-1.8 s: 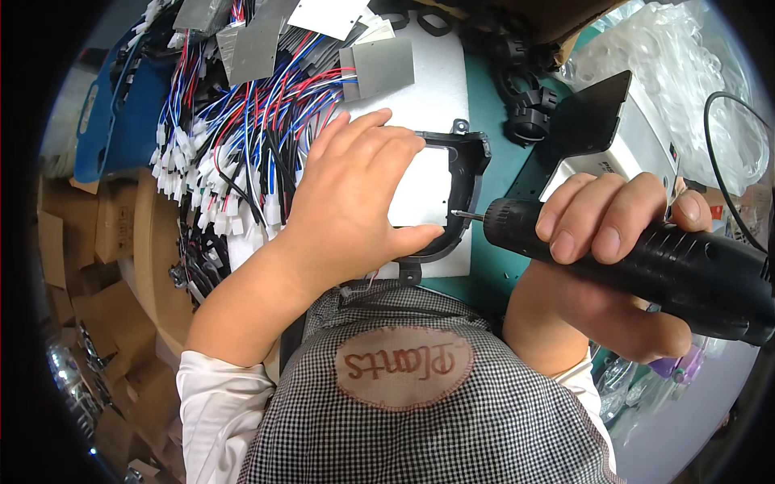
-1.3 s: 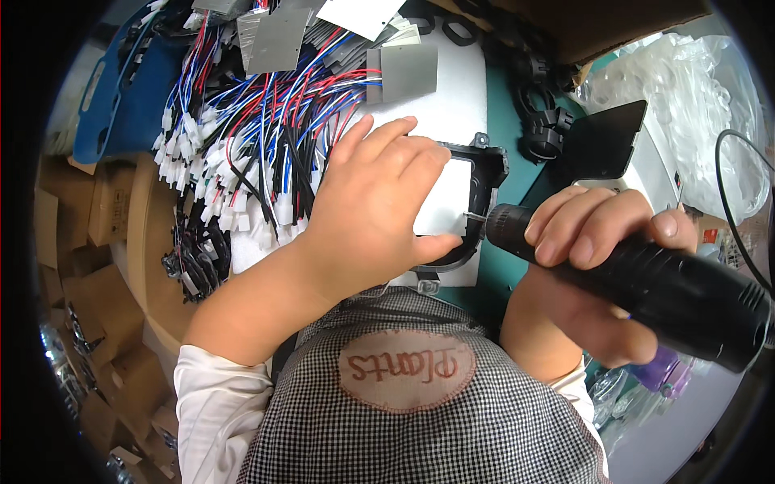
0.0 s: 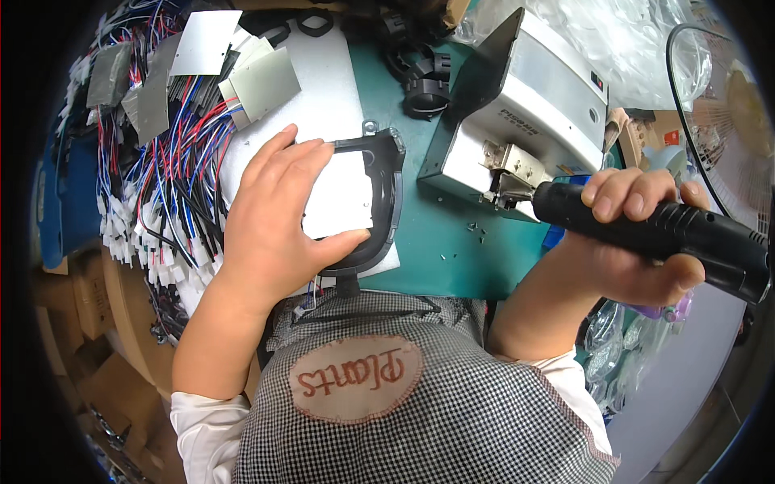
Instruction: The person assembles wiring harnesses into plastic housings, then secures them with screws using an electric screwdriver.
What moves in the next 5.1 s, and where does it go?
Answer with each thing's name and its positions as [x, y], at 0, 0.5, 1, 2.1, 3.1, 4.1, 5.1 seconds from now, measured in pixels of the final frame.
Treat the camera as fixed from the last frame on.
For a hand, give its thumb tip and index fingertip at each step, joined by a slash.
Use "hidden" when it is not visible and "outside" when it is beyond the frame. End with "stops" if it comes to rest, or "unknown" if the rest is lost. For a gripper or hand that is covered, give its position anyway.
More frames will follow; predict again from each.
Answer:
black electric screwdriver: [648, 227] [628, 240] [613, 276] [576, 279] [337, 259] [252, 251] [572, 201]
black plastic housing: [345, 203] [333, 208] [319, 198] [319, 198] [339, 211] [336, 213] [168, 337]
metal plate with wires: [337, 195] [327, 198] [318, 196] [318, 196] [340, 190] [335, 183] hidden
left hand: [338, 235]/[331, 151] [335, 225]/[309, 140] [384, 276]/[394, 260] [343, 297]/[375, 286] [328, 235]/[307, 154] [339, 240]/[311, 162] [165, 351]/[172, 346]
right hand: [691, 310]/[699, 178] [689, 341]/[698, 187] [700, 390]/[733, 225] [698, 391]/[716, 210] [453, 443]/[281, 120] [277, 377]/[244, 139] [681, 265]/[627, 101]

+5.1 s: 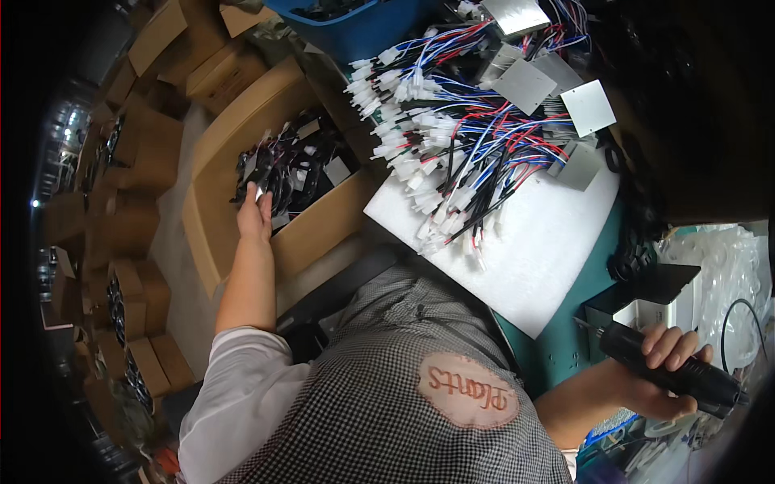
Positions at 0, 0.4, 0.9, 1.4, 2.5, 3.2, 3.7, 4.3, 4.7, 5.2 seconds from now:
black electric screwdriver: [666, 367] [654, 363] [666, 373] [666, 378] [672, 409] [676, 406] [666, 395] [660, 388] stops
clear plastic lens: hidden hidden hidden hidden hidden [736, 268] [595, 248] [564, 240] [551, 262] [547, 261]
left hand: [252, 183]/[258, 187] [409, 73]/[417, 65] [672, 128]/[661, 111] [658, 95]/[655, 96] [711, 292]/[720, 297] [729, 287]/[735, 274] [609, 245]/[619, 235] [587, 235]/[586, 234] [556, 257]/[568, 250] [535, 272]/[558, 257]
right hand: [686, 413]/[707, 343] [655, 405]/[673, 345] [650, 393]/[662, 344] [656, 383]/[662, 350] [657, 433]/[677, 379] [663, 434]/[681, 380] [656, 434]/[682, 377] [653, 434]/[685, 374] stops

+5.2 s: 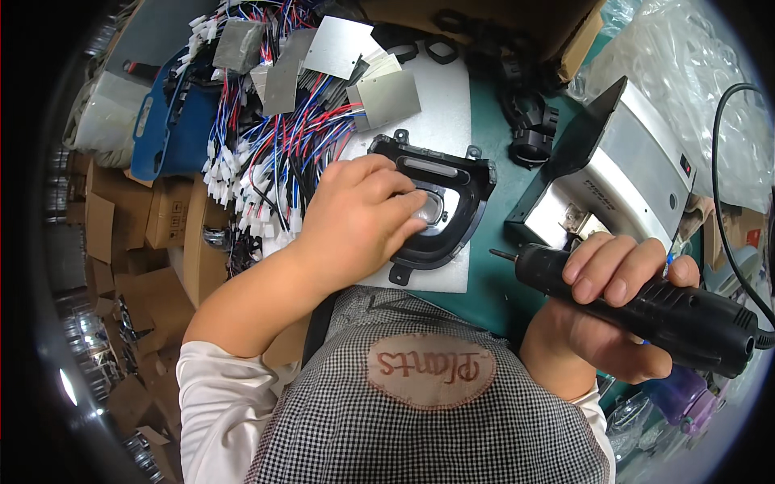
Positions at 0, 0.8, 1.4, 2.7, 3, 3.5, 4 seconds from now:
black plastic ring: [441, 50] [441, 50] [441, 50] [424, 210] [421, 207] [415, 209] [415, 209]
metal plate with wires: [337, 47] [337, 47] [337, 47] [337, 47] [337, 47] [337, 47] [242, 1]
left hand: [411, 230]/[419, 201] [417, 284]/[424, 216] [428, 106]/[438, 71] [402, 231]/[405, 221] [395, 222]/[402, 213] [336, 82]/[353, 21] [273, 27]/outside
right hand: [647, 400]/[689, 256] [640, 398]/[681, 253] [646, 387]/[677, 248] [643, 393]/[679, 237] [647, 391]/[680, 232] [645, 370]/[670, 239] [648, 365]/[669, 240]

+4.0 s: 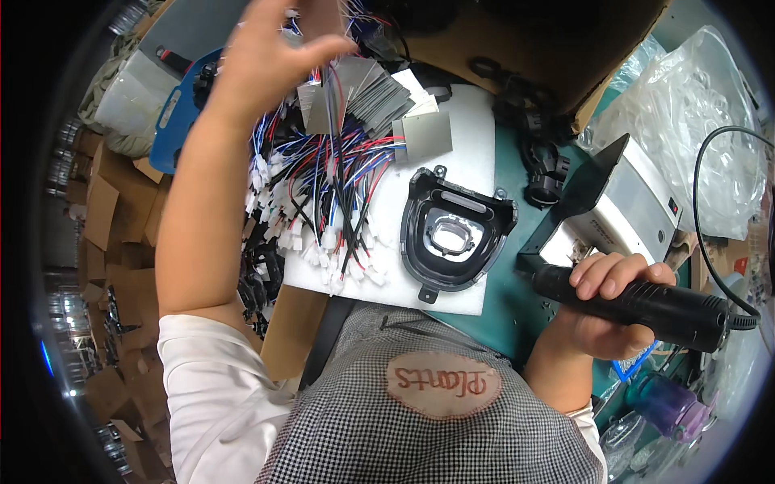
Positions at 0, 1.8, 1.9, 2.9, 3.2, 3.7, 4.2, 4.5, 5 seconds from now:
black electric screwdriver: [632, 305] [603, 305] [601, 301] [559, 265] [584, 265] [674, 334] [651, 321] [594, 305] [491, 236]
metal plate with wires: [322, 19] [443, 230] [446, 229] [459, 232] [462, 235] [459, 236] [455, 233] [452, 232] [450, 229]
left hand: [342, 51]/outside [439, 258]/[453, 195] [444, 258]/[458, 196] [455, 258]/[473, 202] [460, 262]/[472, 205] [448, 259]/[464, 201] [439, 261]/[458, 196] [429, 259]/[442, 196] [438, 258]/[442, 197]
right hand: [643, 358]/[656, 264] [639, 409]/[657, 259] [638, 406]/[654, 254] [541, 337]/[568, 191] [582, 320]/[593, 194] [701, 392]/[719, 293] [672, 392]/[695, 270] [644, 405]/[646, 243] [523, 339]/[504, 158]

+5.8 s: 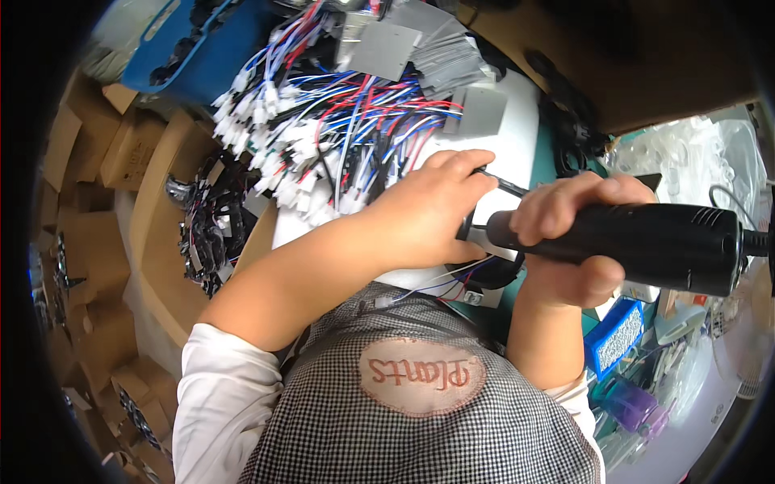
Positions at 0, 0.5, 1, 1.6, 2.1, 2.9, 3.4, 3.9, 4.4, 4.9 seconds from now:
black electric screwdriver: [615, 240] [673, 321] [652, 309] [650, 305] [663, 312] [665, 344] [663, 359] [675, 358] [667, 350] [668, 340]
black plastic housing: [487, 234] [327, 178] [197, 222] hidden hidden hidden hidden hidden hidden hidden
metal plate with wires: [494, 213] [317, 160] hidden hidden hidden hidden hidden hidden hidden hidden
black plastic housing: hidden hidden hidden hidden outside [466, 214] [497, 229] stops
left hand: [473, 250]/[496, 186] [314, 206]/[268, 133] [178, 236]/[185, 236] [493, 34]/[490, 11] outside [427, 296]/[455, 270] [705, 198]/[711, 191] [694, 236]/[704, 198] [697, 238]/[693, 207] [726, 201]/[726, 183]
right hand: [614, 291]/[609, 172] [703, 389]/[726, 300] [688, 357]/[693, 278] [643, 338]/[648, 271] [653, 338]/[648, 279] [653, 378]/[664, 310] [646, 390]/[666, 325] [662, 390]/[676, 329] [658, 382]/[664, 319] [662, 371]/[666, 312]

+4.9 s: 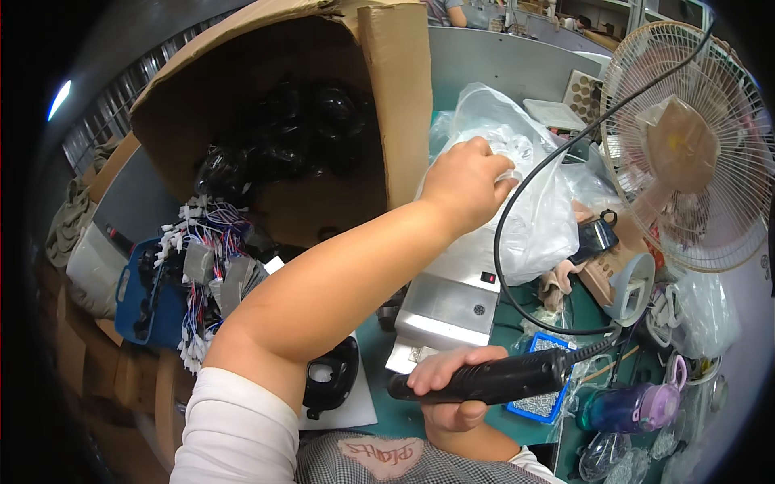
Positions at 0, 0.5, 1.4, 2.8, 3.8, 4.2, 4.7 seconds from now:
black electric screwdriver: [482, 380] [466, 378] [436, 377] [437, 377] [471, 383] [458, 385] [451, 380]
clear plastic lens: [506, 169] [342, 272] [288, 345] hidden [323, 371] stops
black plastic ring: hidden hidden hidden hidden hidden [395, 308] [310, 319]
left hand: [514, 181]/[504, 166] [350, 267]/[353, 248] [283, 338]/[295, 335] [337, 364]/[335, 345] [372, 319]/[376, 309] [388, 322]/[383, 303] [308, 340]/[308, 339]
right hand: [476, 415]/[474, 355] [477, 403]/[475, 343] [461, 408]/[449, 336] [460, 419]/[457, 335] [478, 422]/[486, 354] [463, 425]/[469, 351] [466, 419]/[470, 342]

